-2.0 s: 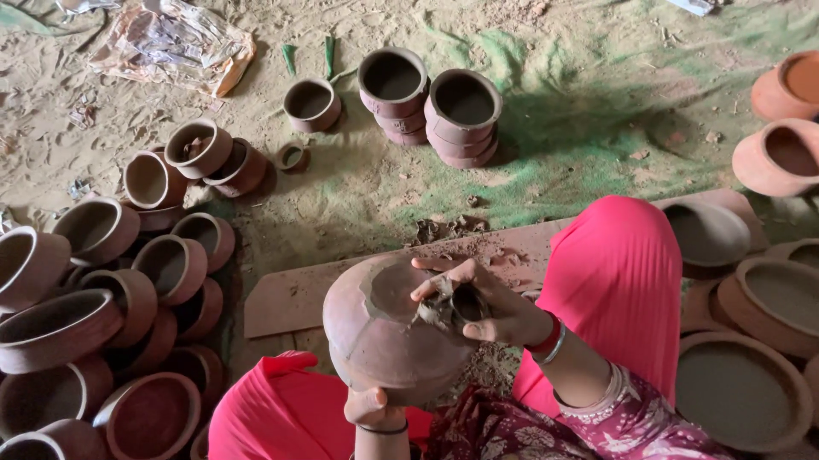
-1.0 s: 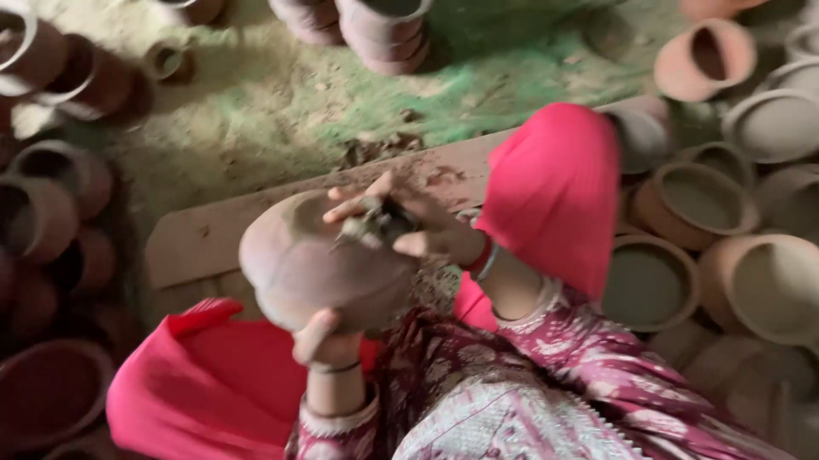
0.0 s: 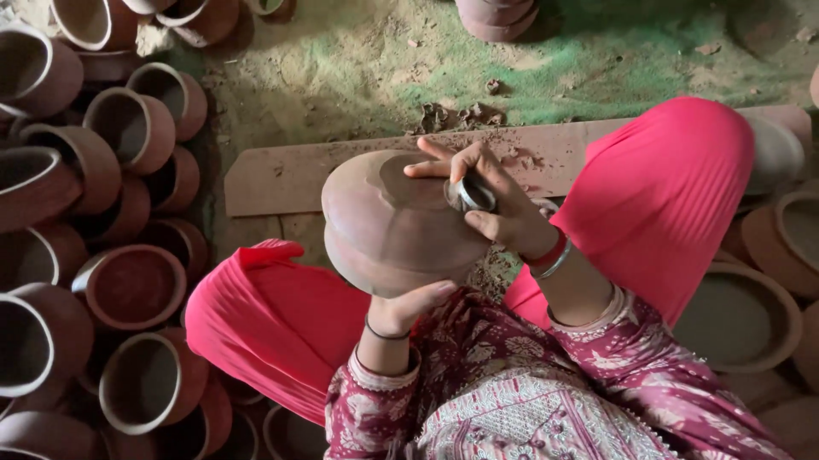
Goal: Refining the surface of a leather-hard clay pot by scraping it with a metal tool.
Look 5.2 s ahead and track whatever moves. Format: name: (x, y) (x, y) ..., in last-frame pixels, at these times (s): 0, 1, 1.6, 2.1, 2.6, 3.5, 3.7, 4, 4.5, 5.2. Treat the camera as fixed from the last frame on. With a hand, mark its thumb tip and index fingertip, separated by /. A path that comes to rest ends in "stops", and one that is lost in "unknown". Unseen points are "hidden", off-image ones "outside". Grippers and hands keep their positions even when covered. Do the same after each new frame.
wide leather-hard clay pot: (403, 224) (373, 207) (392, 213) (450, 233) (428, 194) (422, 207) (430, 206) (475, 243) (369, 207) (357, 204)
metal ring scraper: (473, 193) hidden (443, 235) hidden hidden (459, 118) (452, 135) (440, 163) (416, 221) (400, 202)
left hand: (440, 291)/(427, 212) (421, 269)/(408, 222) (395, 288)/(386, 196) (460, 311)/(462, 281) (357, 216)/(378, 195) (363, 226)/(383, 242) (389, 246)/(397, 250) (486, 280)/(488, 272) (362, 218)/(388, 234) (372, 219)/(397, 237)
right hand: (464, 216)/(460, 184) (468, 219)/(415, 176) (465, 275)/(418, 217) (481, 147)/(455, 146) (438, 309)/(413, 256) (468, 151)/(451, 130) (476, 160)/(446, 161) (479, 154)/(456, 160) (411, 248)/(396, 185) (398, 227)/(383, 169)

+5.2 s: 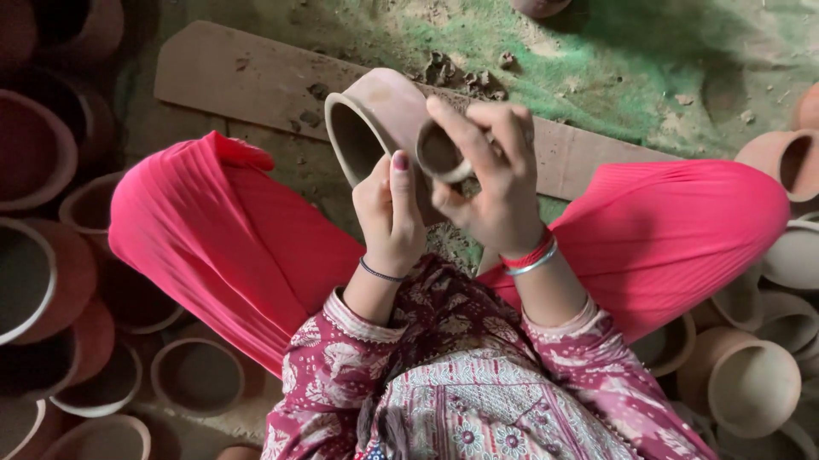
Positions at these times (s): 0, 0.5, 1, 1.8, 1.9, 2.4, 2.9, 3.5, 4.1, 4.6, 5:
wide leather-hard clay pot: (381, 134) (388, 157) (391, 158) (393, 156) (400, 163) (480, 203) (431, 187) (445, 185) (481, 199) (416, 183) (437, 181)
metal ring scraper: (444, 151) (487, 226) (453, 216) (454, 229) (460, 233) (480, 127) (473, 262) (499, 203) (489, 228) (482, 248) (471, 209)
left hand: (395, 158)/(408, 188) (351, 152)/(373, 180) (371, 162)/(400, 183) (360, 164)/(391, 188) (374, 166)/(401, 190) (500, 251)/(490, 251) (372, 185)/(439, 166) (416, 246)/(465, 187) (499, 253)/(494, 252) (376, 177)/(428, 173) (397, 221)/(461, 186)
right hand: (426, 178)/(444, 106) (455, 235)/(496, 197) (428, 222)/(458, 181) (433, 229)/(460, 194) (436, 231)/(460, 195) (529, 108)/(516, 101) (461, 262)/(468, 223) (478, 205)/(490, 170) (532, 141)/(501, 128) (474, 241)/(488, 198) (449, 205)/(473, 178)

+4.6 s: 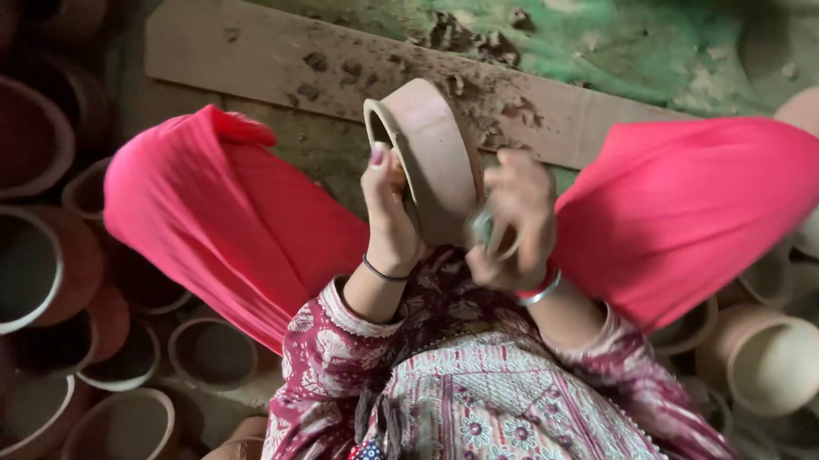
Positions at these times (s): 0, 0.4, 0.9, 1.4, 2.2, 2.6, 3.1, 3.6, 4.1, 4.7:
wide leather-hard clay pot: (422, 160) (444, 159) (454, 173) (481, 194) (466, 168) (484, 179) (503, 191) (494, 195) (498, 190) (442, 165)
metal ring scraper: (491, 233) (481, 191) (495, 197) (504, 202) (517, 211) (528, 238) (579, 115) (555, 188) (575, 104) (555, 149)
left hand: (379, 154)/(435, 149) (401, 204)/(471, 164) (491, 244)/(484, 227) (502, 240)/(484, 250) (440, 234)/(477, 176) (452, 241)/(493, 186) (508, 249)/(486, 256) (511, 257)/(496, 259) (506, 214)/(482, 237) (463, 224)/(453, 153)
right hand: (483, 225)/(500, 178) (457, 186)/(484, 157) (470, 205)/(482, 171) (518, 154)/(499, 130) (498, 194)/(527, 174) (501, 222)/(534, 197) (592, 117)/(574, 103) (552, 174)/(552, 155) (597, 100)/(560, 83) (543, 185)/(558, 144)

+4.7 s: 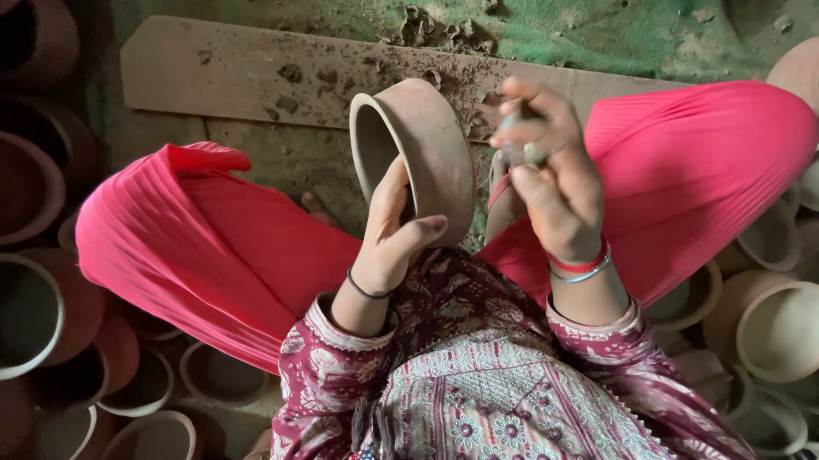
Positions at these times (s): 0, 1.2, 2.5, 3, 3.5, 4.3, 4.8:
wide leather-hard clay pot: (412, 160) (469, 179) (433, 152) (390, 128) (455, 153) (496, 182) (507, 197)
metal ring scraper: (520, 134) (499, 89) hidden (464, 216) (508, 141) (554, 118) (575, 107)
left hand: (439, 219)/(423, 146) (485, 221)/(472, 229) (387, 171)/(398, 209) (342, 184)/(361, 185) (407, 183)/(431, 211) (421, 180)/(425, 211) (435, 185)/(414, 209)
right hand: (513, 171)/(521, 129) (513, 119)/(481, 94) (498, 113)/(476, 85) (461, 226)/(472, 166) (489, 174)/(498, 94) (576, 127)/(522, 96) (615, 107)/(579, 70)

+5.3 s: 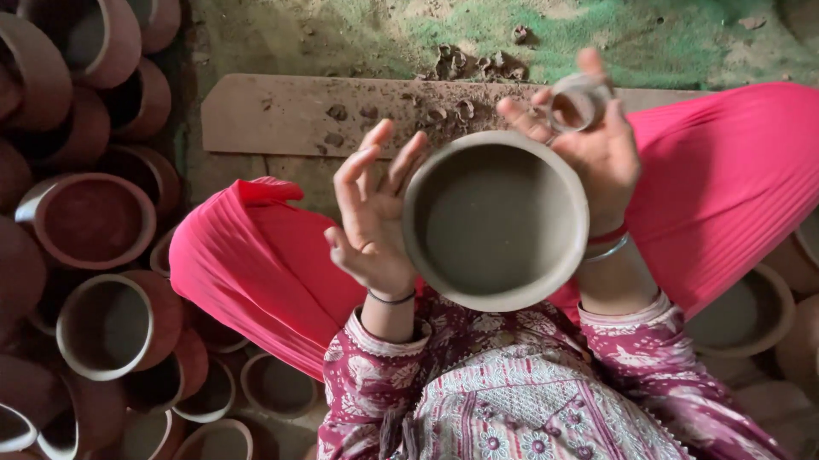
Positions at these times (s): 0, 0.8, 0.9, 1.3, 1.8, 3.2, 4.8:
wide leather-hard clay pot: (495, 220) (492, 225) (497, 227) (491, 227) (286, 180) (178, 162) hidden
metal ring scraper: (577, 103) (558, 160) (562, 164) (547, 156) (512, 121) (479, 156) hidden
long wooden plank: (493, 109) (493, 109) (493, 109) (493, 109) (493, 109) (493, 109) (531, 97)
left hand: (327, 223)/(376, 150) (358, 200)/(354, 151) (356, 201)/(358, 150) (419, 199)/(394, 149) (269, 171)/(282, 120) (152, 125)/(135, 112) unknown
right hand: (633, 104)/(598, 58) (611, 160)/(534, 148) (611, 166)/(535, 152) (588, 168)/(539, 143) (545, 128)/(514, 107) (481, 150)/(471, 142) (614, 109)/(598, 121)

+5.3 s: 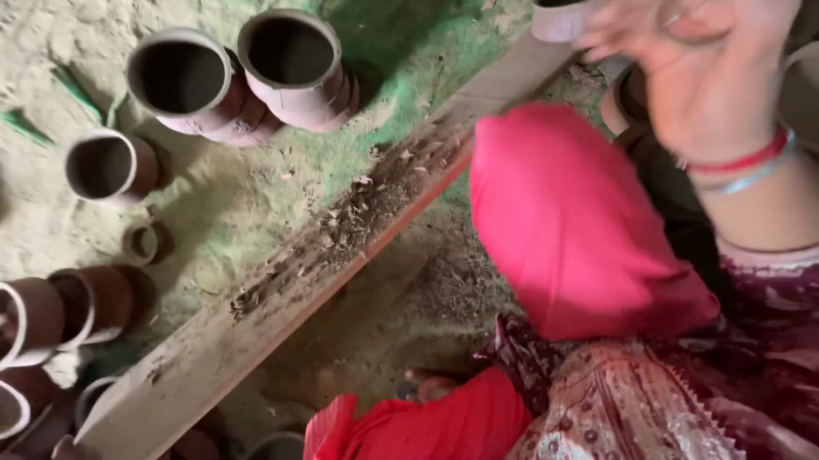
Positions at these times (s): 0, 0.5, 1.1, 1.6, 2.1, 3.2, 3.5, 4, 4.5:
metal ring scraper: (691, 19) hidden hidden hidden outside hidden hidden (374, 208) (381, 200)
long wooden plank: (385, 226) (407, 186) (455, 180) hidden hidden hidden hidden hidden hidden
rough-rimmed clay pot: (292, 61) (292, 61) (292, 61) (292, 61) (292, 61) (282, 98) (257, 208) (326, 286) (367, 272)
right hand: (566, 86)/(554, 67) (514, 117)/(516, 71) (556, 141)/(552, 106) unknown

